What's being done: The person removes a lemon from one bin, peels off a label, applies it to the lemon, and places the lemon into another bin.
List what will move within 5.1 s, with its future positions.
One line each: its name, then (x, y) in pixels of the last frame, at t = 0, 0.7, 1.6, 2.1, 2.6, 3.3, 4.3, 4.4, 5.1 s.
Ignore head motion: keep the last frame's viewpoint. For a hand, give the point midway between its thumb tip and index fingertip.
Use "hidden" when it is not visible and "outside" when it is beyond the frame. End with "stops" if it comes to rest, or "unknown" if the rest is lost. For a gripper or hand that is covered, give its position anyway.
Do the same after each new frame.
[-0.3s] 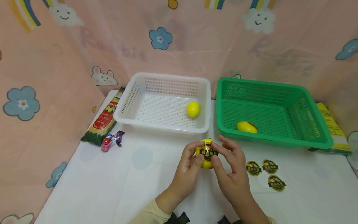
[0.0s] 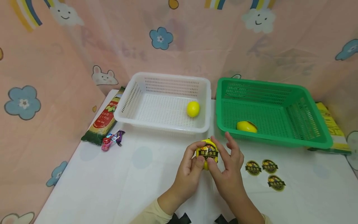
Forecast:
yellow lemon: (207, 154) (208, 153) (202, 151) (200, 150) (198, 150) (195, 145) (243, 102) (244, 105) (242, 110)
round black and gold sticker: (208, 152) (211, 154) (203, 150) (201, 149) (198, 149) (193, 146) (244, 103) (245, 106) (244, 110)
left hand: (210, 149) (212, 150) (205, 147) (204, 147) (202, 147) (204, 144) (253, 106) (253, 109) (257, 107)
right hand: (215, 148) (216, 148) (238, 139) (272, 134) (285, 135) (283, 137) stops

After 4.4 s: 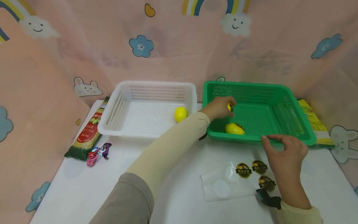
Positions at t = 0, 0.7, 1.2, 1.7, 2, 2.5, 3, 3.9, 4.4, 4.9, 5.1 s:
yellow lemon: (180, 114) (180, 114) (180, 114) (180, 114) (180, 114) (180, 114) (180, 115) (178, 91) (160, 134) (171, 167) (171, 167)
round black and gold sticker: (232, 108) (230, 113) (229, 118) stops
left hand: (239, 110) (243, 108) (214, 101) (182, 109) (182, 106) (188, 105) (190, 111) (188, 88) (171, 129) (183, 163) (183, 163)
right hand: (269, 137) (270, 138) (270, 137) (257, 126) (198, 129) (184, 134) stops

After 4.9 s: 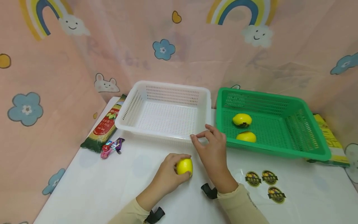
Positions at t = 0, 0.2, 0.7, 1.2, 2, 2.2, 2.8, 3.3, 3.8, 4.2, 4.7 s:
yellow lemon: (184, 167) (184, 168) (185, 169) (196, 164) stops
round black and gold sticker: (253, 179) (253, 179) (253, 179) (253, 179) (253, 179) (252, 178) (248, 171) (247, 176) (245, 177) (244, 178) (241, 180)
clear sticker backing sheet: (247, 186) (247, 186) (247, 186) (247, 186) (247, 193) (245, 191) (240, 188) (238, 189) (237, 189) (235, 188) (233, 193)
left hand: (195, 164) (195, 165) (195, 165) (243, 177) (245, 181) (244, 178) (242, 175) (242, 178) (241, 179) (239, 179) (243, 181)
right hand: (199, 138) (199, 138) (209, 136) (262, 165) (266, 179) (265, 178) (254, 173) (249, 172) (246, 173) (246, 172) (242, 174)

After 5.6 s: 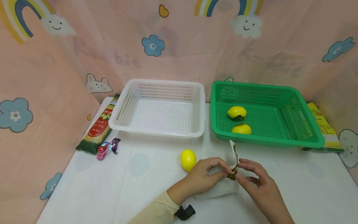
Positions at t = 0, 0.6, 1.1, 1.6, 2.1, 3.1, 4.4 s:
yellow lemon: (188, 160) (188, 160) (188, 160) (188, 160) (188, 160) (192, 162) (209, 164)
round black and gold sticker: (233, 173) (233, 168) (242, 173) (253, 174) (254, 170) (234, 168) (214, 164)
clear sticker backing sheet: (227, 185) (224, 185) (230, 186) (237, 182) (208, 196) stops
left hand: (234, 173) (234, 167) (240, 164) (241, 179) (218, 166) (201, 160) (211, 157)
right hand: (240, 166) (240, 167) (253, 171) (265, 173) (266, 170) (244, 165) (225, 160)

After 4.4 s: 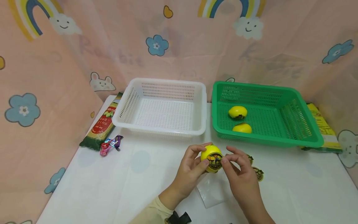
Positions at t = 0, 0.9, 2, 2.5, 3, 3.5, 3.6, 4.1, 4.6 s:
yellow lemon: (211, 158) (212, 159) (208, 155) (207, 160) (204, 156) (204, 159) stops
round black and gold sticker: (215, 162) (211, 161) (208, 156) (207, 159) (205, 155) (206, 159) (207, 158) (207, 159) (210, 159)
right hand: (226, 158) (213, 161) (216, 154) (214, 152) (213, 153) (213, 154) (212, 153) (211, 153) (218, 149)

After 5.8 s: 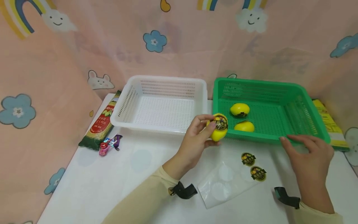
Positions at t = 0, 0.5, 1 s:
yellow lemon: (218, 127) (238, 107) (239, 106)
round black and gold sticker: (220, 123) (243, 104) (238, 107)
left hand: (220, 121) (253, 105) (252, 108)

